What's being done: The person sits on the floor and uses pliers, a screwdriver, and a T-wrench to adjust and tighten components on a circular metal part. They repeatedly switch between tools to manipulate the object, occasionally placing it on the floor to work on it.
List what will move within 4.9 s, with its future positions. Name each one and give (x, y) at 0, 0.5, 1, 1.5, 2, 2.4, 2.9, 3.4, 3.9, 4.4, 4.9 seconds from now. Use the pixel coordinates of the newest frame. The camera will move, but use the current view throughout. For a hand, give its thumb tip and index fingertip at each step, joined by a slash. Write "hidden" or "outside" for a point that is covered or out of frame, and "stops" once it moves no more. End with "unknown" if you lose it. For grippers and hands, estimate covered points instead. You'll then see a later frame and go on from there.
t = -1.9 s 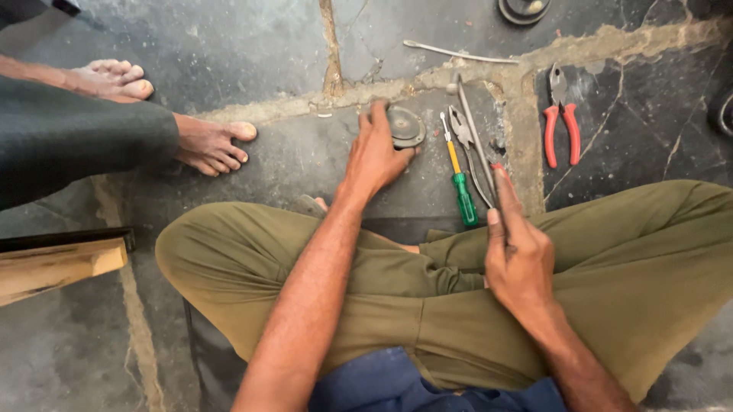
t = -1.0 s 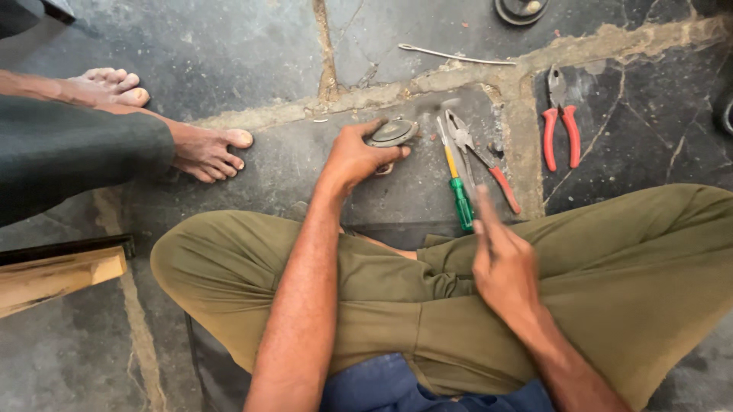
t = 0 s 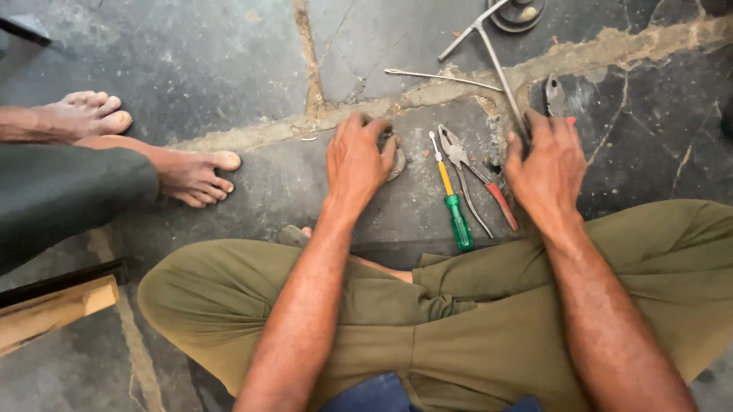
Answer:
round metal horn with bracket: (391, 159) (396, 155) (386, 161) (395, 153) (404, 145) (400, 175) (404, 145) (412, 144) (405, 147) stops
steel T-wrench: (502, 76) (511, 72) (520, 86) stops
green and yellow screwdriver: (451, 198) (451, 198) (451, 198) (451, 198) (451, 198) (451, 198) (451, 198) (457, 174) (482, 188) (460, 197) (485, 167)
left hand: (393, 139)/(383, 124) (393, 130)/(389, 121) (452, 160)/(459, 148) (448, 124)/(424, 82) (407, 148)/(388, 95) (411, 189)/(377, 137) (411, 159)/(382, 128) (418, 174)/(398, 113) (424, 171)/(402, 117) (426, 166)/(404, 117) (429, 166)/(406, 117)
right hand: (513, 135)/(529, 112) (503, 140)/(521, 111) (503, 149)/(484, 149) (670, 113)/(658, 95) outside outside (455, 207)/(481, 178) (454, 196)/(464, 166) (480, 194)/(475, 159) (467, 211)/(461, 181) (487, 169)/(476, 164)

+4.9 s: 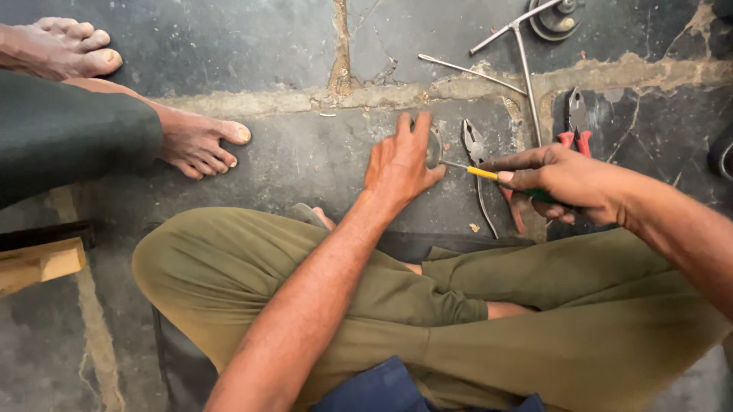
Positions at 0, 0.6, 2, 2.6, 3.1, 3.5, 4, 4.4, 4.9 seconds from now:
round metal horn with bracket: (426, 149) (432, 145) (421, 151) (427, 153) (422, 147) (421, 152) (436, 141) (448, 125) (461, 126)
steel T-wrench: (530, 101) (530, 101) (530, 101) (530, 101) (530, 101) (530, 92) (541, 94) (553, 131) (542, 169)
green and yellow screwdriver: (504, 179) (480, 171) (539, 157) (530, 156) (543, 155) (511, 215) (503, 233) stops
left hand: (441, 170)/(427, 119) (440, 174)/(431, 128) (439, 159)/(401, 124) (438, 163)/(411, 125) (440, 169)/(407, 119) (426, 189)/(400, 109) (448, 157)/(416, 107) (449, 122)/(423, 95) (460, 130)/(417, 110)
right hand: (503, 180)/(488, 173) (482, 193)/(468, 175) (592, 135)/(550, 145) (526, 133)/(495, 172) (602, 123)/(568, 140) (511, 147)/(540, 130) (546, 141)/(559, 138) (539, 212)/(542, 192) (528, 250)/(548, 215)

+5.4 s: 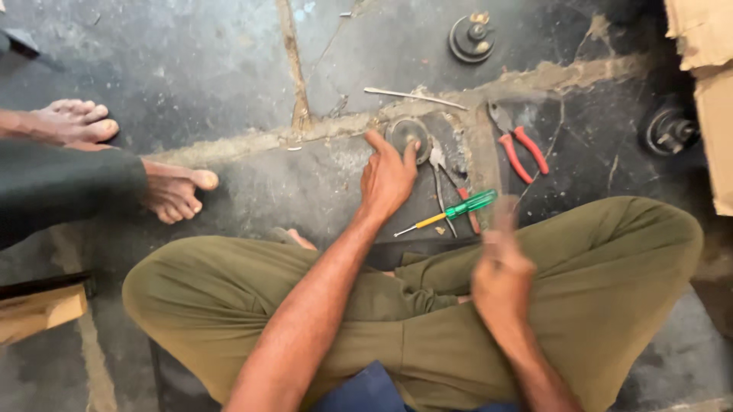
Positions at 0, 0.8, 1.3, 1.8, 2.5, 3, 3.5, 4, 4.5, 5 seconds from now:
round metal horn with bracket: (408, 141) (406, 142) (405, 137) (403, 138) (402, 138) (404, 130) (394, 123) (406, 121) (409, 138) (408, 130)
steel T-wrench: (493, 172) (477, 171) (469, 171) (483, 170) (490, 174) (537, 143) (526, 139) (525, 141) (514, 155) (582, 133)
left hand: (415, 139)/(379, 138) (414, 139)/(378, 138) (414, 137)/(378, 136) (411, 135)/(377, 136) (409, 134)/(374, 135) (413, 144)/(376, 126) (401, 136)/(347, 121) (403, 130)/(381, 109) (405, 135)/(387, 114) (414, 140)/(390, 108)
right hand: (498, 231)/(518, 194) (523, 234)/(545, 199) (497, 231)/(509, 197) (498, 226)/(510, 194) (497, 235)/(507, 208) (519, 204)/(525, 181) (510, 204)/(516, 181) (512, 205)/(516, 182) (505, 226)/(513, 197) (526, 236)/(556, 201)

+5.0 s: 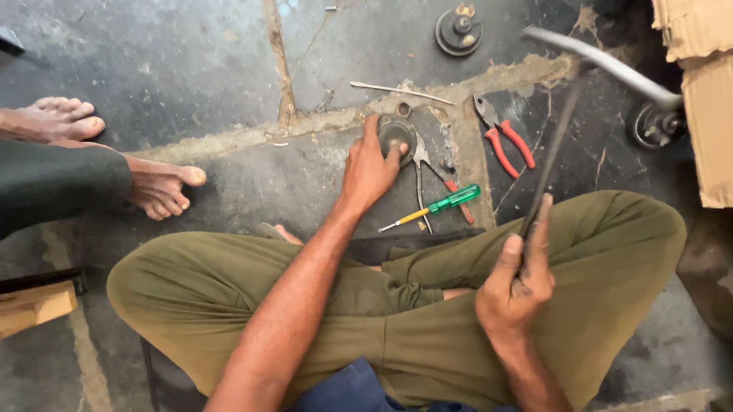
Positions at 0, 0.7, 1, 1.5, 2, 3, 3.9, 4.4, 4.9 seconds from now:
round metal horn with bracket: (394, 141) (392, 153) (394, 148) (395, 148) (391, 149) (397, 148) (413, 140) hidden hidden
steel T-wrench: (557, 143) (461, 176) (497, 167) (555, 155) (583, 155) (453, 171) (459, 132) stops
green and yellow screwdriver: (433, 208) (433, 208) (433, 208) (433, 208) (433, 208) (433, 208) (444, 211) (476, 202) (513, 192)
left hand: (401, 150)/(376, 120) (400, 156)/(376, 126) (399, 158)/(379, 125) (395, 154)/(377, 123) (396, 154)/(374, 124) (398, 152)/(378, 123) (428, 155)/(427, 114) (435, 143)/(425, 123) (429, 168)/(409, 138)
right hand: (508, 244)/(537, 209) (469, 238)/(481, 207) (490, 230)/(501, 200) (518, 245)/(543, 211) (520, 251)/(554, 219) (478, 233)/(487, 195) (448, 226)/(463, 192) (469, 185)/(479, 161) (498, 201)/(494, 176)

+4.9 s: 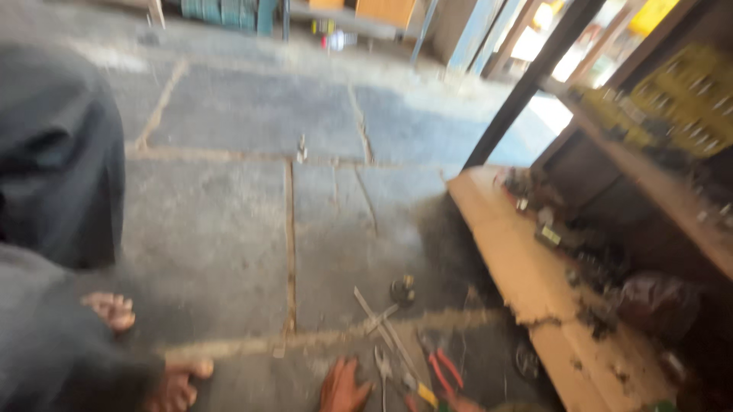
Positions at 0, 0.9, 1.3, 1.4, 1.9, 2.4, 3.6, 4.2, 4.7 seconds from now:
green and yellow screwdriver: (439, 403) outside (395, 409) (394, 406) (391, 404) (381, 395) (396, 360) stops
left hand: (373, 386)/(356, 358) (368, 403)/(358, 386) (367, 402)/(358, 384) (367, 402)/(358, 386) (365, 405)/(356, 388) (364, 407)/(355, 389) (357, 386)/(346, 386) stops
right hand: outside/(424, 391) outside/(394, 409) outside/(396, 407) outside/(392, 405) (393, 410)/(381, 399) outside/(384, 396) (441, 346)/(419, 356) (439, 344)/(417, 353) (439, 339)/(417, 355)

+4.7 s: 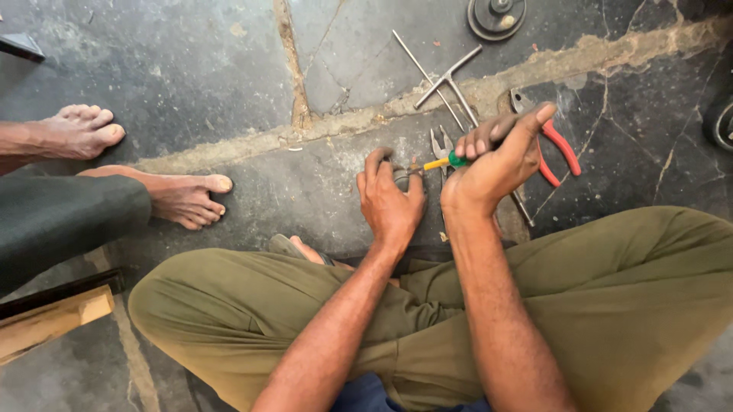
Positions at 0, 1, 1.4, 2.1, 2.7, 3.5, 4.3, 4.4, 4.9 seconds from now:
round metal horn with bracket: (400, 183) (403, 195) (406, 199) (394, 192) (381, 194) (375, 228) (377, 222) (382, 225) (425, 230)
green and yellow screwdriver: (454, 159) (475, 315) (512, 258) (437, 216) stops
pliers with two red handles: (541, 130) (541, 130) (541, 130) (539, 145) (409, 315) (383, 329) (416, 307) (446, 297) (469, 188)
left hand: (414, 173)/(399, 169) (418, 179)/(406, 171) (428, 189)/(403, 173) (405, 181)/(385, 159) (340, 167)/(387, 151) (334, 214)/(370, 170) (314, 182)/(396, 177) (338, 181)/(407, 182) (402, 192)/(429, 192)
right hand: (556, 112)/(505, 139) (543, 134)/(498, 168) (564, 139)/(526, 144) (533, 143)/(536, 145) (410, 338)/(384, 299) (391, 338)/(344, 321) (409, 317)/(387, 305) (435, 302)/(420, 282) (451, 211)/(456, 195)

